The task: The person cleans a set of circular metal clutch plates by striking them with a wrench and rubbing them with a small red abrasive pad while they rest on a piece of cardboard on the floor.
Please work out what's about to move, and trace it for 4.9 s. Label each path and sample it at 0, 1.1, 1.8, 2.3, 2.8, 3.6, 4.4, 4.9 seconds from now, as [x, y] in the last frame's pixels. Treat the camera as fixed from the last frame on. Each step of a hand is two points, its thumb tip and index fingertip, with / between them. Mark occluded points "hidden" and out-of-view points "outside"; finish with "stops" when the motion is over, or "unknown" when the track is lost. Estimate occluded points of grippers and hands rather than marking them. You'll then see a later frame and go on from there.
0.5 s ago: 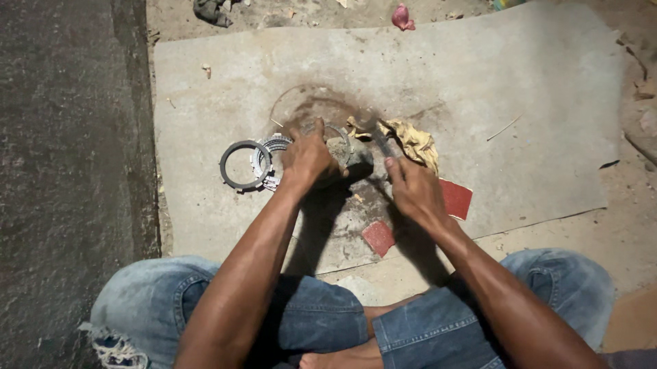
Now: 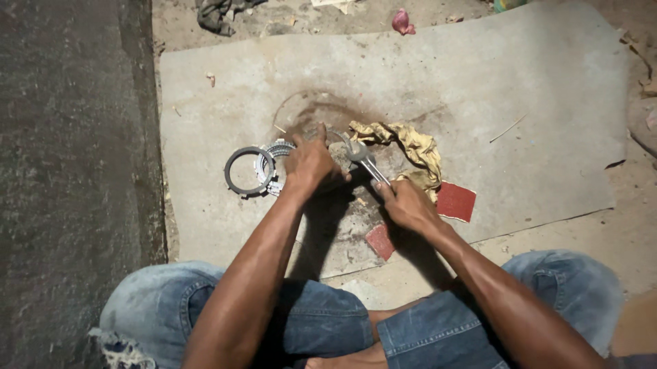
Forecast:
steel open-end wrench: [374, 171] [385, 155] [385, 151] [386, 157] [382, 165] [399, 151] [388, 161] [397, 139]
grey toothed clutch plate ring: [325, 155] [324, 151] [328, 152] [330, 158] [341, 157] [341, 165] [331, 163] [330, 162]
left hand: [337, 174]/[319, 120] [328, 160]/[320, 120] [346, 176]/[314, 126] [319, 184]/[331, 115] [321, 170]/[319, 139] [320, 167]/[316, 148] [326, 165]/[323, 125] [327, 164]/[322, 137]
right hand: [377, 185]/[391, 207] [397, 167]/[399, 187] [395, 165]/[403, 185] [392, 171]/[395, 178] [391, 177]/[396, 180] [405, 166]/[411, 177] [398, 172]/[402, 175] [408, 156]/[407, 173]

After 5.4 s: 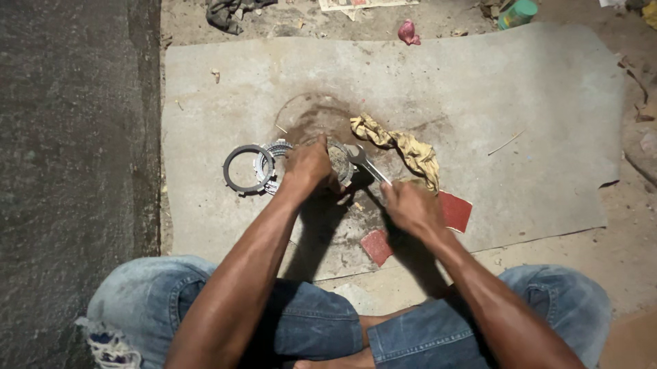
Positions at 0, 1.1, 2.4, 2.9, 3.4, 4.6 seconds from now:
steel open-end wrench: [377, 174] [382, 168] [377, 166] [371, 177] [386, 158] [387, 156]
left hand: [323, 164]/[323, 136] [321, 159]/[322, 132] [327, 177]/[319, 133] [323, 177]/[319, 134] [330, 172]/[319, 135] [324, 173]/[315, 141]
right hand: [382, 183]/[395, 205] [391, 180]/[396, 194] [385, 177]/[395, 202] [377, 187]/[394, 211] [390, 172]/[400, 201] [389, 170]/[395, 196]

